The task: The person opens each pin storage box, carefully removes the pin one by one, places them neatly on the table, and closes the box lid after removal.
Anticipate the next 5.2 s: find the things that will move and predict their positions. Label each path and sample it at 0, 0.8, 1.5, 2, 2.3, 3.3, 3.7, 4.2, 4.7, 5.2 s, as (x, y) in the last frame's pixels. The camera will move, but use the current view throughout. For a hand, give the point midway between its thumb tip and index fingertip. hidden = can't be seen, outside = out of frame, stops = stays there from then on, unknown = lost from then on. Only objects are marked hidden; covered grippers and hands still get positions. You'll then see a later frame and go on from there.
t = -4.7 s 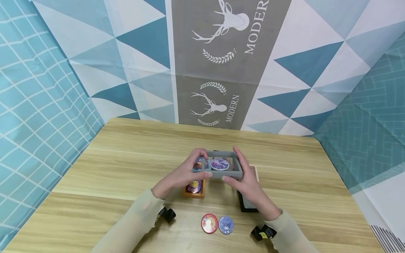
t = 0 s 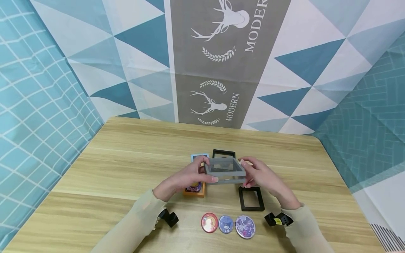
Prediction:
large gray frame box: (225, 171) (225, 173) (225, 174) (225, 174) (227, 177) (221, 187) (221, 189) (225, 194) stops
orange frame box: (194, 189) (194, 189) (194, 189) (194, 189) (194, 189) (194, 189) (194, 189) (200, 184) (211, 178) (217, 176)
purple pin with yellow cartoon: (194, 188) (194, 188) (194, 188) (194, 188) (194, 188) (194, 188) (194, 188) (199, 184) (210, 177) (216, 176)
left hand: (209, 174) (211, 166) (209, 165) (210, 166) (211, 169) (195, 189) (192, 190) (194, 187) (206, 181) (213, 176)
right hand: (237, 162) (236, 164) (235, 164) (235, 165) (236, 166) (229, 177) (230, 180) (233, 173) (220, 172) (218, 176)

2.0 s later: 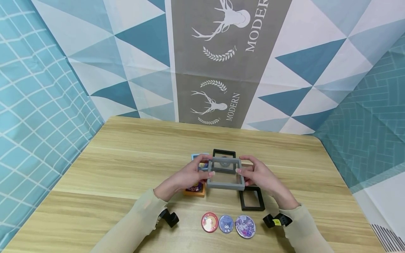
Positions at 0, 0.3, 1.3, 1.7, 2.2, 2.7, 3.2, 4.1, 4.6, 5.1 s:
large gray frame box: (225, 174) (228, 176) (221, 187) (221, 189) (226, 193) stops
orange frame box: (195, 190) (195, 190) (195, 190) (195, 190) (201, 184) (211, 177) (218, 176) (224, 168) stops
purple pin with yellow cartoon: (195, 188) (195, 188) (195, 188) (195, 188) (199, 184) (210, 177) (217, 175) (222, 168) stops
left hand: (210, 166) (211, 168) (195, 189) (192, 189) (194, 187) (207, 181) (213, 176) (214, 170) (214, 173) (215, 175)
right hand: (235, 165) (236, 166) (229, 177) (230, 179) (234, 173) (220, 172) (218, 175) (223, 168) stops

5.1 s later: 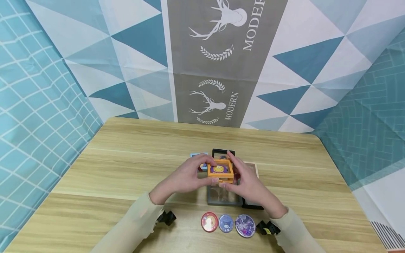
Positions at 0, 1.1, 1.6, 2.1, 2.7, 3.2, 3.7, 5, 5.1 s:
orange frame box: (221, 171) (216, 178) (217, 177) (219, 180) (216, 176) (215, 176) (216, 178) (212, 191) (213, 191)
purple pin with yellow cartoon: (220, 169) (216, 179) (216, 180) (217, 182) (228, 179) (252, 200) (260, 220) stops
left hand: (214, 175) (209, 170) (209, 170) (210, 173) (208, 169) (207, 170) (208, 171) (206, 183) (207, 183)
right hand: (221, 168) (218, 176) (221, 179) (215, 183) (232, 178) (252, 194) (259, 213) (257, 216) (254, 211)

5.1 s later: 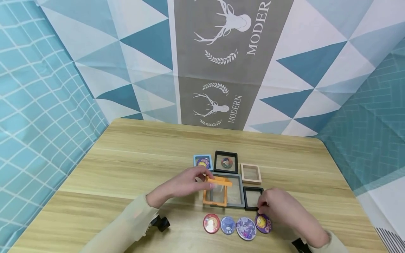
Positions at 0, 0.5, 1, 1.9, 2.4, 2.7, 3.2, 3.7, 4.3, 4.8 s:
orange frame box: (216, 193) (220, 190) (221, 183) (223, 177) (208, 180) (200, 183) (199, 185) (198, 188) stops
light blue frame box: (203, 162) (203, 162) (203, 162) (203, 162) (203, 162) (203, 162) (203, 162) (202, 163) (203, 162) (213, 162)
purple pin with yellow cartoon: (203, 164) (203, 164) (203, 164) (203, 164) (203, 164) (203, 164) (203, 164) (202, 163) (203, 162) (213, 162)
left hand: (210, 184) (214, 182) (214, 184) (213, 175) (200, 176) (192, 177) (190, 181) (192, 166) (195, 168) (202, 164)
right hand: (256, 213) (233, 177) (228, 173) (229, 175) (231, 174) (235, 172) stops

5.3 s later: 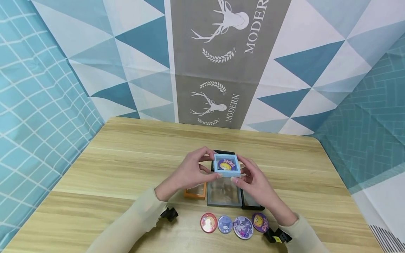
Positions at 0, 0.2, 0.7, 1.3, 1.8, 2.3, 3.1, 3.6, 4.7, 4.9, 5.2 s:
light blue frame box: (227, 165) (228, 167) (228, 167) (228, 167) (229, 167) (222, 171) (224, 175) (222, 170) (218, 172) stops
purple pin with yellow cartoon: (227, 165) (228, 167) (228, 166) (228, 166) (229, 166) (222, 173) (227, 178) (247, 189) (274, 223) stops
left hand: (214, 169) (216, 171) (215, 173) (215, 172) (217, 171) (212, 160) (214, 164) (211, 161) (210, 163) stops
right hand: (232, 168) (231, 168) (230, 169) (230, 169) (230, 169) (226, 175) (228, 179) (245, 186) (273, 216) (272, 205) (251, 177)

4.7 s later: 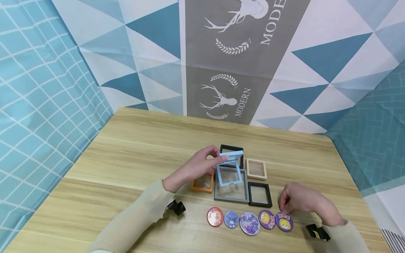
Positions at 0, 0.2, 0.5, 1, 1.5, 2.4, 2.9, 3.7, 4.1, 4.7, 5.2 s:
light blue frame box: (229, 169) (230, 171) (229, 172) (234, 168) (234, 169) (232, 166) (212, 154) (205, 156) stops
left hand: (220, 159) (221, 160) (221, 162) (223, 169) (225, 166) (222, 160) (203, 150) (198, 148) stops
right hand: (282, 215) (281, 204) (261, 175) (241, 161) (239, 164) (238, 161) (241, 161) (240, 162) (239, 163) (237, 158) (231, 159)

